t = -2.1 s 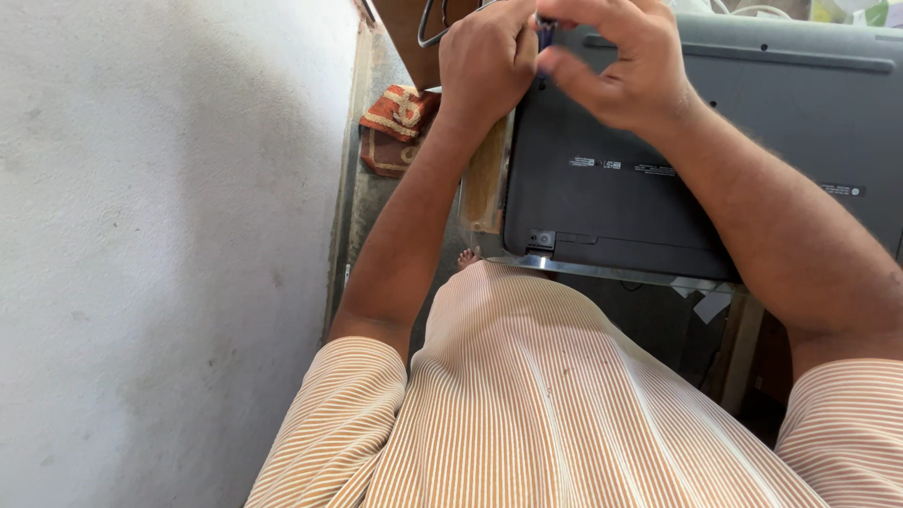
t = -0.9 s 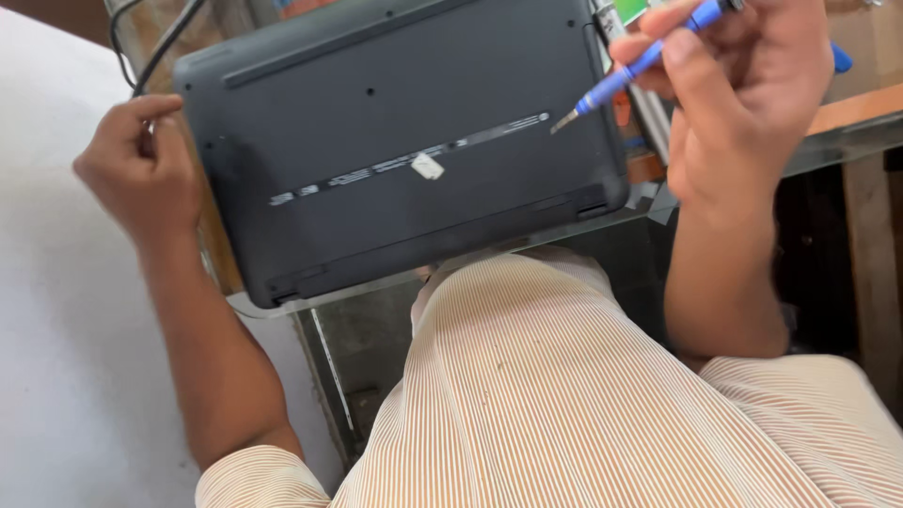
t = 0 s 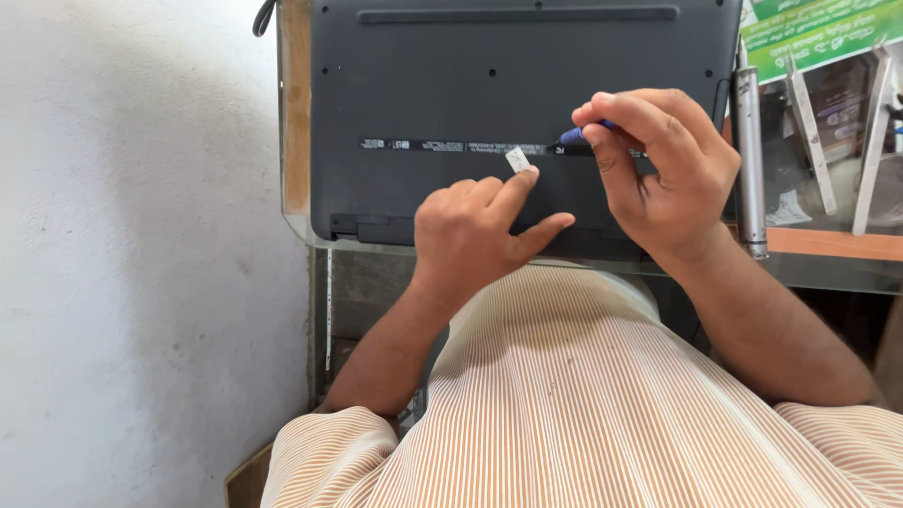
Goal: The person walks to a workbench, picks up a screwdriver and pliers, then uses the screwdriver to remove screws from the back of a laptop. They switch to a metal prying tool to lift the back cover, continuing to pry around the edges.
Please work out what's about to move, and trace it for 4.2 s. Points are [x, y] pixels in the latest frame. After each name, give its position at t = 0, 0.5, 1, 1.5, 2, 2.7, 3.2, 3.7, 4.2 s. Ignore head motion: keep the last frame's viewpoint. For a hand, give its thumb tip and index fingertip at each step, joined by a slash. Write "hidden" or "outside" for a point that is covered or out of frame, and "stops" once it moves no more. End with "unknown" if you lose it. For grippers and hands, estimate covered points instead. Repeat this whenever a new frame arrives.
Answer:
blue precision screwdriver: [593, 131] [587, 140] [585, 146] [582, 139] [568, 116] [568, 122] [591, 118] [586, 129] [615, 120]
left hand: [569, 220]/[526, 176] [579, 221]/[542, 179] [578, 222]/[545, 178] [575, 219]/[543, 174] [564, 184]/[536, 164] [559, 145]/[551, 118] [561, 143]/[546, 124] [562, 153]/[549, 121] [566, 161]/[552, 121]
right hand: [589, 111]/[601, 90] [590, 135]/[605, 106] [573, 141]/[585, 109] [567, 128]/[577, 100] [571, 118]/[571, 73] [570, 120]/[591, 67] [565, 112]/[594, 73] [587, 128]/[615, 85] [615, 122]/[660, 72]

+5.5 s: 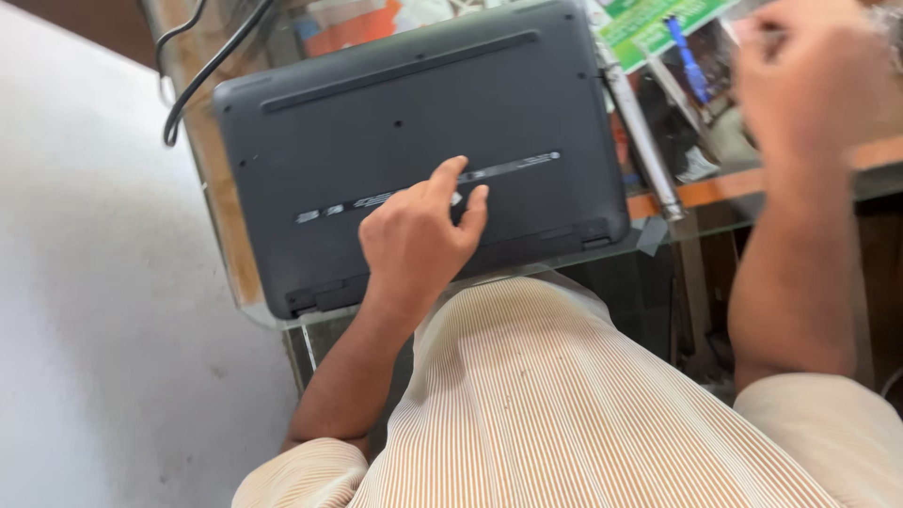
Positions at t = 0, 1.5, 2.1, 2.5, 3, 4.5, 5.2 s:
bent-tip metal tweezers: hidden [736, 277] [885, 273] [734, 271] [594, 279] [622, 346] [579, 233]
wooden drawer with metal handle: hidden hidden hidden hidden [433, 270] [449, 252] [441, 237]
left hand: [477, 187]/[457, 160] [560, 284]/[548, 281] [648, 352]/[648, 346] [611, 331]/[610, 326] [516, 284]/[524, 275] [541, 226]/[539, 211] [499, 172]/[486, 179]
right hand: [750, 35]/[757, 39] [679, 233]/[679, 195] [877, 236]/[861, 215] [706, 255]/[696, 244] [570, 293]/[560, 251] [611, 331]/[610, 305] [555, 216]/[556, 215]

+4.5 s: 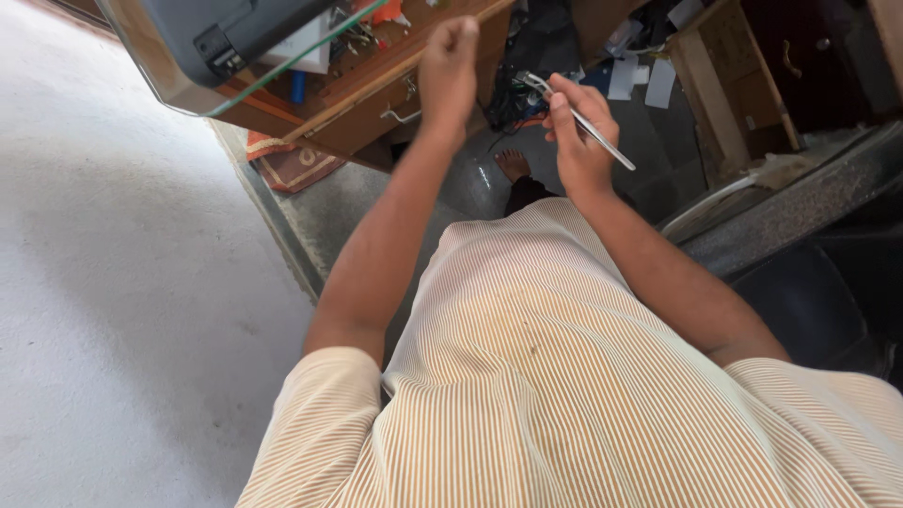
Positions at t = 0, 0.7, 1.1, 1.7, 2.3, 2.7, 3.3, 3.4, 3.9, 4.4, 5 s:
bent-tip metal tweezers: [578, 120] [515, 31] [510, 50] [520, 37] [536, 48] [508, 44] [491, 70] [490, 67] [523, 48] [598, 54] outside
wooden drawer with metal handle: [395, 96] [400, 114] [403, 124] hidden hidden hidden hidden hidden hidden [419, 113] hidden
left hand: [468, 27]/[467, 22] [432, 21]/[426, 40] [421, 45]/[417, 61] [423, 43]/[420, 56] [441, 30]/[438, 43] [438, 33]/[436, 46] [422, 24]/[420, 37] [426, 24]/[423, 37] [452, 17]/[449, 28] [397, 21]/[391, 33] [415, 110]/[401, 144]
right hand: [557, 97]/[553, 76] [482, 17]/[485, 20] [476, 34]/[475, 35] [483, 22]/[488, 27] [507, 29]/[503, 35] [481, 22]/[483, 14] [477, 38]/[467, 28] [475, 35]/[463, 24] [489, 27]/[493, 31] [586, 41]/[569, 31] outside

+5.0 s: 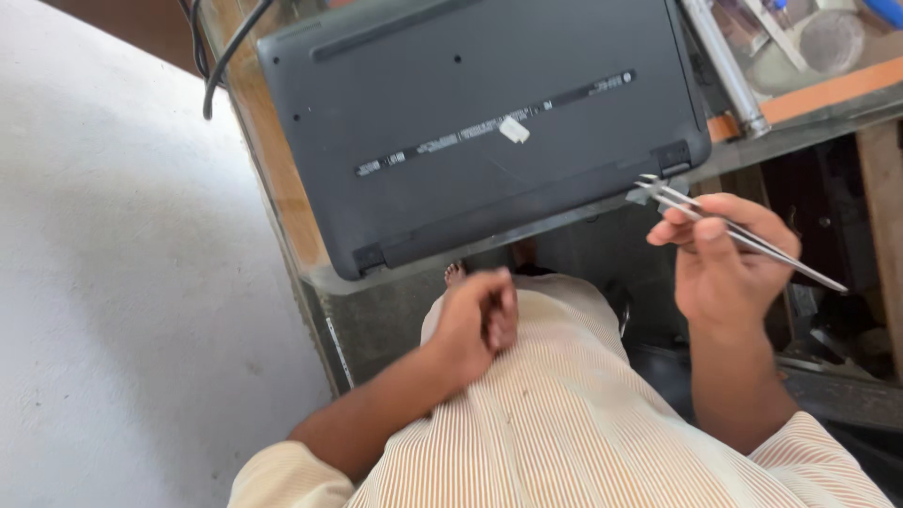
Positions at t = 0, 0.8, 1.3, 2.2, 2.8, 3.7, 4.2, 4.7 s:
bent-tip metal tweezers: [742, 236] [613, 8] [568, 17] [564, 23] [566, 22] [569, 1] outside outside
left hand: [510, 279]/[493, 311] [409, 60]/[395, 31] [434, 98]/[427, 61] [439, 94]/[433, 53] [437, 95]/[434, 55] [442, 96]/[435, 54] [468, 87]/[450, 52] [368, 32]/[379, 58]
right hand: [710, 224]/[699, 205] [558, 46]/[541, 27] [511, 55]/[499, 38] [509, 59]/[497, 42] [510, 60]/[500, 44] [515, 53]/[501, 40] [533, 26]/[513, 15] outside

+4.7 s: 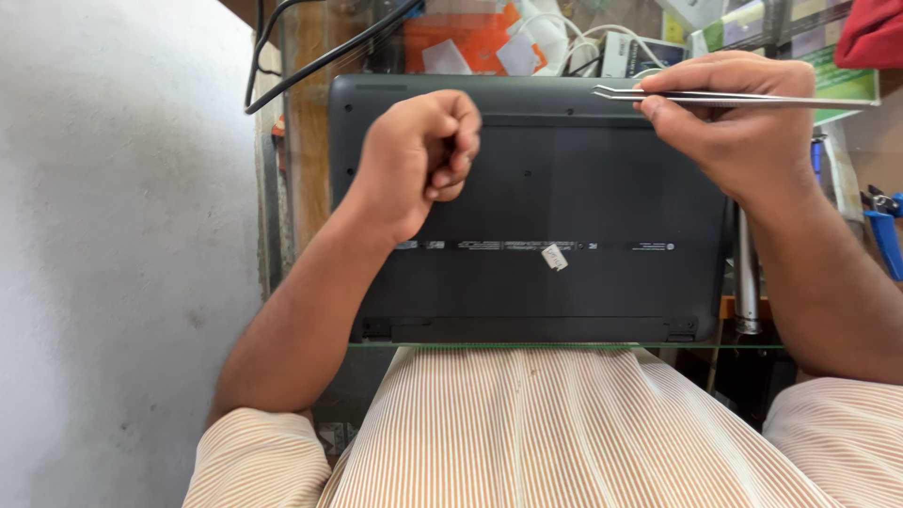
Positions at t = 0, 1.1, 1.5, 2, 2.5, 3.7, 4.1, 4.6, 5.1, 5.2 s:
bent-tip metal tweezers: [734, 99] [891, 174] [861, 314] [763, 401] [543, 355] [485, 212] [468, 233] [476, 225] stops
left hand: [458, 119]/[460, 148] [496, 183]/[491, 202] [534, 258]/[523, 254] [533, 275]/[531, 274] [316, 276]/[328, 273] [354, 186]/[365, 147] stops
right hand: [663, 100]/[663, 84] [817, 143]/[812, 135] [803, 287]/[816, 275] [686, 354]/[707, 344] [478, 339]/[481, 321] [428, 203]/[426, 189] [416, 212]/[413, 194] stops

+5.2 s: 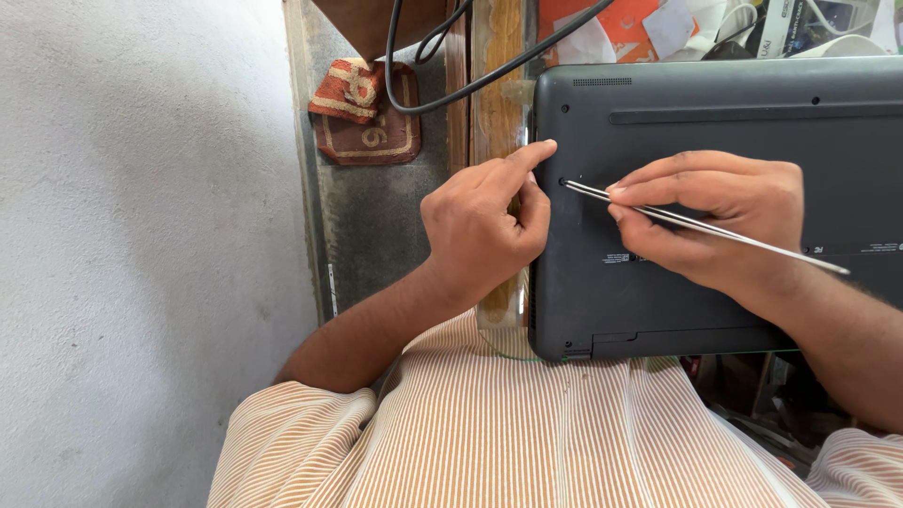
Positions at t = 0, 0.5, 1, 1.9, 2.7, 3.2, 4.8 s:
bent-tip metal tweezers: [705, 229] [733, 212] [711, 144] [731, 125] [863, 317] outside hidden
left hand: [527, 179]/[549, 142] [576, 199]/[566, 179] [483, 143]/[509, 151] [507, 113]/[540, 96] [516, 117]/[519, 148] [812, 118]/[856, 116] [552, 299]/[535, 282]
right hand: [619, 214]/[620, 195] [635, 208]/[637, 191] [627, 134]/[629, 117] [637, 121]/[637, 108] [771, 286]/[784, 272] outside [869, 503]/[842, 447]

